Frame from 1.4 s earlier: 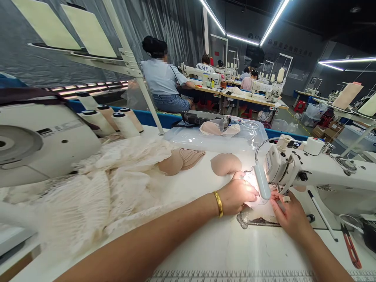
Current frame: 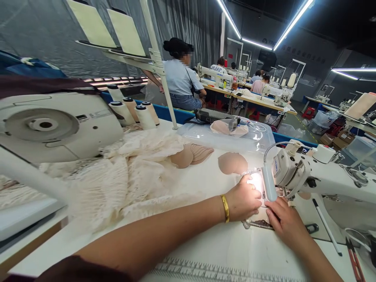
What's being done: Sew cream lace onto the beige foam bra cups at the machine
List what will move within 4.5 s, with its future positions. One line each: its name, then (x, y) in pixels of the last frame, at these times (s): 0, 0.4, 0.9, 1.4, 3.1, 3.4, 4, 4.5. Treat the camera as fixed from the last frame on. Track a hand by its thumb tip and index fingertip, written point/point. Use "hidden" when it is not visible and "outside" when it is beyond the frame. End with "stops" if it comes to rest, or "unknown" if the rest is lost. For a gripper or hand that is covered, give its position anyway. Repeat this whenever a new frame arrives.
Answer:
lace-covered beige bra cup: (258, 188) (256, 178) stops
cream lace piece: hidden hidden (179, 217) (194, 233) (225, 205) (225, 210) outside (232, 185)
beige foam bra cup: (182, 157) (182, 157) (182, 157) (182, 157) hidden (235, 190) outside (236, 194)
left hand: (258, 209)/(252, 208) (252, 231)/(250, 226) (180, 202)/(179, 205) (186, 264)/(198, 224) unknown
right hand: (270, 210)/(264, 208) (272, 209)/(267, 205) (264, 225)/(259, 221) (203, 244)/(198, 245) (247, 203)/(243, 211) (249, 201)/(241, 205) outside (256, 217)/(245, 222)

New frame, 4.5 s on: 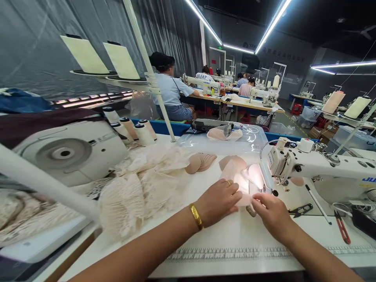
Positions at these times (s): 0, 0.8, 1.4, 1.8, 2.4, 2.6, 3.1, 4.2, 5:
cream lace piece: (235, 182) (235, 188) (235, 187) (236, 186) (240, 182) (241, 183) (240, 182) (239, 217) (243, 217)
beige foam bra cup: (240, 188) (250, 193) (251, 193) (251, 192) (254, 191) (255, 192) (253, 188) (251, 219) (253, 219)
left hand: (240, 205)/(234, 204) (254, 203)/(250, 210) (257, 205)/(257, 209) (257, 204)/(259, 206) (260, 197)/(259, 198) (260, 195)/(259, 197) (251, 195)/(257, 194) (235, 204)/(238, 205) (246, 202)/(250, 206)
right hand: (259, 204)/(251, 210) (270, 204)/(259, 208) (272, 207)/(263, 211) (271, 205)/(261, 204) (271, 199)/(265, 201) (272, 200)/(265, 201) (266, 197)/(263, 195) (261, 217)/(265, 200) (262, 218)/(267, 203)

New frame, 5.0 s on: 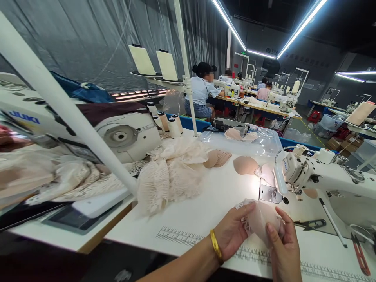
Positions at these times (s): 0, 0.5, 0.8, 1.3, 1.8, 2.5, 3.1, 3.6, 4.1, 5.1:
cream lace piece: (253, 217) (258, 214) (280, 245) (268, 231) (270, 229) (273, 221) (272, 214) (276, 208) (276, 205) (272, 206)
beige foam bra cup: (263, 221) (265, 219) (279, 241) (267, 215) (268, 214) (270, 210) (271, 208) (274, 204) (275, 201) (271, 202)
left hand: (257, 203)/(260, 207) (266, 206)/(270, 208) (264, 244)/(267, 245) (258, 215)/(260, 222) (261, 214)/(261, 218) (261, 208)/(261, 210) (257, 199)/(259, 206) (267, 199)/(263, 207) (266, 206)/(266, 206) (259, 202)/(265, 205)
right hand: (271, 222)/(276, 208) (270, 227)/(276, 207) (278, 224)/(273, 219) (284, 208)/(273, 209) (284, 206)/(273, 203) (286, 206)/(274, 203) (281, 212)/(273, 216) (289, 205)/(279, 201) (289, 201)/(281, 195) (284, 208)/(273, 203)

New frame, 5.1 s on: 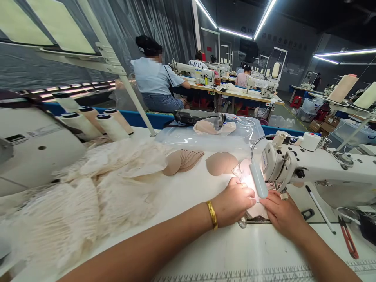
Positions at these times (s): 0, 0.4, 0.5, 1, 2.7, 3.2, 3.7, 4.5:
lace-covered beige bra cup: (246, 167) (246, 167) (246, 167) (246, 167) hidden hidden hidden (233, 188)
cream lace piece: (257, 207) (258, 204) (259, 204) (257, 197) (249, 182) (249, 180) (249, 180) (252, 196)
beige foam bra cup: (256, 203) (256, 200) (257, 200) (255, 194) (249, 182) (249, 180) (249, 180) (252, 196)
left hand: (242, 206)/(249, 209) (249, 199)/(248, 205) (249, 199)/(248, 205) (247, 198)/(248, 206) (247, 169)/(253, 168) unknown
right hand: (271, 206)/(258, 203) (272, 203)/(259, 193) (272, 202)/(259, 192) (274, 198)/(268, 196) (269, 205)/(260, 202) (269, 204)/(261, 202) (269, 204)/(260, 201) (269, 206)/(259, 204)

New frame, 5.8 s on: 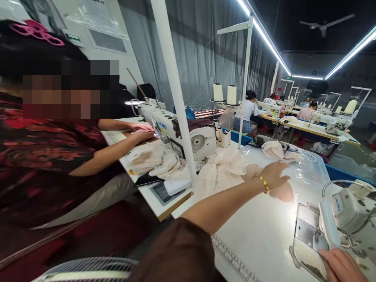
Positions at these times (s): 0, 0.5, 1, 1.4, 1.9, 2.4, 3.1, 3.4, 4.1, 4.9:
cream lace piece: hidden (214, 182) (231, 179) (274, 254) (269, 269) (297, 247) (284, 243) (284, 241) (286, 240) (299, 244)
beige foam bra cup: (282, 190) (282, 190) (282, 190) (282, 190) (282, 190) (282, 190) (282, 190) (283, 187) (283, 204) (296, 232)
black thread snips: hidden hidden hidden (308, 266) (300, 257) outside stops
left hand: (289, 177)/(289, 167) (231, 156)/(229, 152) (254, 157)/(251, 153) (294, 265)/(301, 243) (294, 274)/(306, 244) (278, 237)/(287, 226) (285, 201)/(282, 193) (277, 188)/(283, 183) (278, 201)/(276, 202) (284, 221)/(284, 221)

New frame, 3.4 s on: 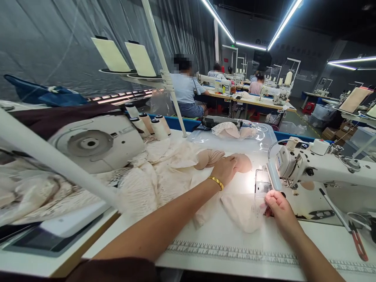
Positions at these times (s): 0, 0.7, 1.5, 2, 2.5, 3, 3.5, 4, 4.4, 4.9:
cream lace piece: (245, 208) (246, 207) (255, 205) (261, 203) (263, 200) (264, 200) (263, 203) (263, 201) (263, 200) (245, 197)
beige foam bra cup: (240, 163) (238, 180) (252, 198) (262, 200) (263, 198) (264, 198) (263, 198) (264, 196) (263, 195) (253, 202)
left hand: (235, 166)/(240, 160) (233, 179)/(231, 182) (242, 194)/(242, 193) (251, 203)/(253, 208) (262, 204)/(258, 207) (263, 206)/(262, 207) (265, 199)/(264, 196) (264, 195)/(265, 194) (264, 190)/(265, 191) (265, 235)/(266, 222)
right hand: (267, 195)/(266, 203) (268, 192)/(263, 202) (270, 210)/(266, 212) (271, 203)/(263, 208) (278, 207)/(268, 210) (278, 209)/(268, 207) (278, 201)/(270, 200) (280, 203)/(272, 204) (278, 201)/(271, 199) (267, 201)/(269, 195)

